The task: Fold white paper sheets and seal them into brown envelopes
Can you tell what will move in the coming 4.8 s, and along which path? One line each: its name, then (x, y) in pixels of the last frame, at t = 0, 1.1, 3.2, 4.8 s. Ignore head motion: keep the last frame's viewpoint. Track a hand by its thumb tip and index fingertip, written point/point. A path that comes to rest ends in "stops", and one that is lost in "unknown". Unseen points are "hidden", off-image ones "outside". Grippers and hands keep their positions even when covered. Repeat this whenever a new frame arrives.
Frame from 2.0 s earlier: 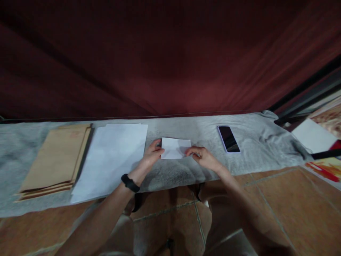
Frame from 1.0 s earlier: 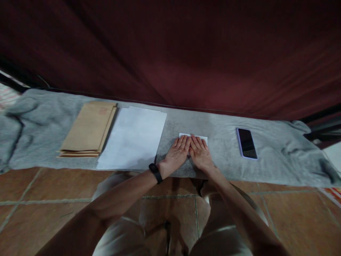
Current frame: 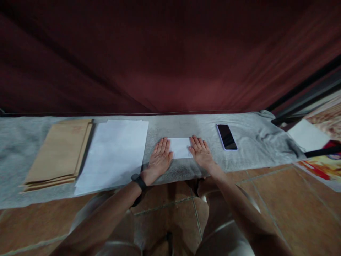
brown paper envelope: (60, 151) (60, 151) outside (157, 139)
left hand: (171, 154)/(168, 142) (168, 154)/(166, 143) outside (159, 152)/(156, 130)
right hand: (190, 148)/(190, 139) (177, 151)/(176, 142) (177, 152)/(175, 143) unknown

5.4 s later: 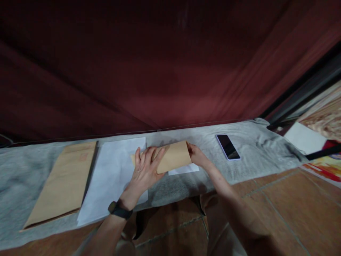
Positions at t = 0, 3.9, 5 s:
folded white paper sheet: (184, 169) (184, 169) (181, 163)
brown paper envelope: (162, 158) (162, 165) (140, 160)
left hand: (163, 168)/(163, 149) (160, 171)/(175, 157) (144, 169)/(140, 146)

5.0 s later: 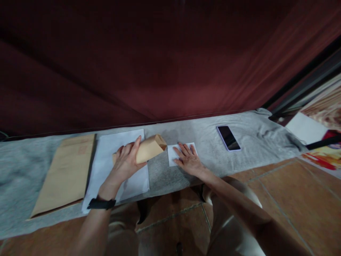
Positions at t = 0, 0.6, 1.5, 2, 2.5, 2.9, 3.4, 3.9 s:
folded white paper sheet: (181, 154) (184, 155) (190, 148) (188, 145) (189, 149) (190, 152) (191, 152) (187, 152)
brown paper envelope: (140, 152) (148, 151) (149, 152) (145, 155) (145, 158) stops
left hand: (144, 160)/(139, 138) (149, 155)/(160, 139) (153, 157)/(158, 139) (149, 164)/(149, 141) (162, 164)/(161, 143) (194, 178)/(192, 160) (190, 174)/(186, 161) (190, 178)/(183, 160)
right hand: (175, 161)/(175, 149) (191, 152)/(197, 142) (199, 147)/(197, 146) (198, 145)/(196, 145) unknown

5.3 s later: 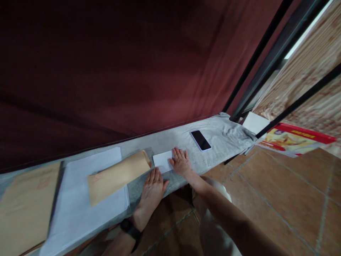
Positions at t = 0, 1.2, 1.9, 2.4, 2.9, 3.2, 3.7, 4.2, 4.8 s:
folded white paper sheet: (166, 161) (167, 162) (168, 162) (168, 162) (171, 156) (167, 153) (163, 158) (160, 159) (158, 158)
brown paper envelope: (118, 176) (118, 176) (121, 175) (123, 174) (124, 174) (124, 173) (124, 172) (129, 169) (135, 167)
left hand: (167, 181)/(162, 172) (164, 181)/(163, 177) (137, 180)/(132, 157) (138, 177)/(133, 154) (138, 178)/(134, 155) (138, 177)/(135, 154) (138, 176)/(136, 153) (144, 175)/(141, 153) (148, 173)/(146, 153)
right hand: (170, 159)/(173, 150) (171, 161)/(171, 151) (164, 167)/(160, 160) (175, 159)/(179, 154) (180, 154)/(179, 154) (177, 149)/(178, 151) (174, 154)/(175, 156) (165, 158)/(166, 162) (157, 164)/(156, 168)

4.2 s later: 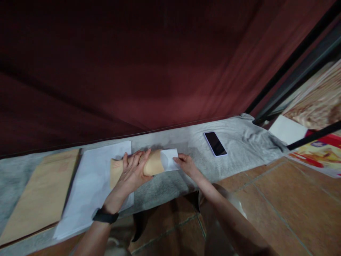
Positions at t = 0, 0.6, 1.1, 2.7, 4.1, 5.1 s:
brown paper envelope: (136, 167) (142, 166) (143, 164) (155, 149) (156, 149) (163, 159)
left hand: (151, 173)/(149, 151) (155, 173)/(154, 151) (156, 171)/(155, 152) (167, 165)/(163, 163) (167, 166)/(164, 163) (163, 179)/(159, 172)
right hand: (174, 159)/(174, 164) (165, 164)/(164, 168) (168, 163)/(170, 153) (170, 160)/(172, 158) (170, 162)/(171, 158) (170, 166)/(165, 157)

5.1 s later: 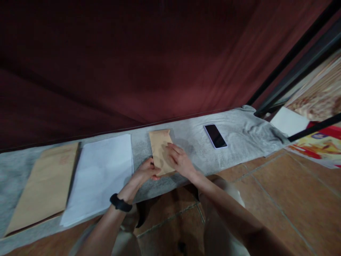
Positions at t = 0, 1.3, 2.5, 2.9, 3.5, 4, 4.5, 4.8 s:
left hand: (163, 171)/(159, 164) (172, 131)/(169, 132) (170, 149)/(172, 141) (176, 169)/(176, 157) (167, 173)/(171, 170) (163, 183)/(170, 172) (163, 188)/(162, 176) (162, 188)/(161, 176)
right hand: (169, 158)/(165, 149) (160, 167)/(159, 154) (177, 149)/(173, 144) (179, 147)/(173, 145) (175, 167)/(172, 167) (170, 180)/(163, 168) (175, 181)/(175, 166) (168, 181)/(166, 168)

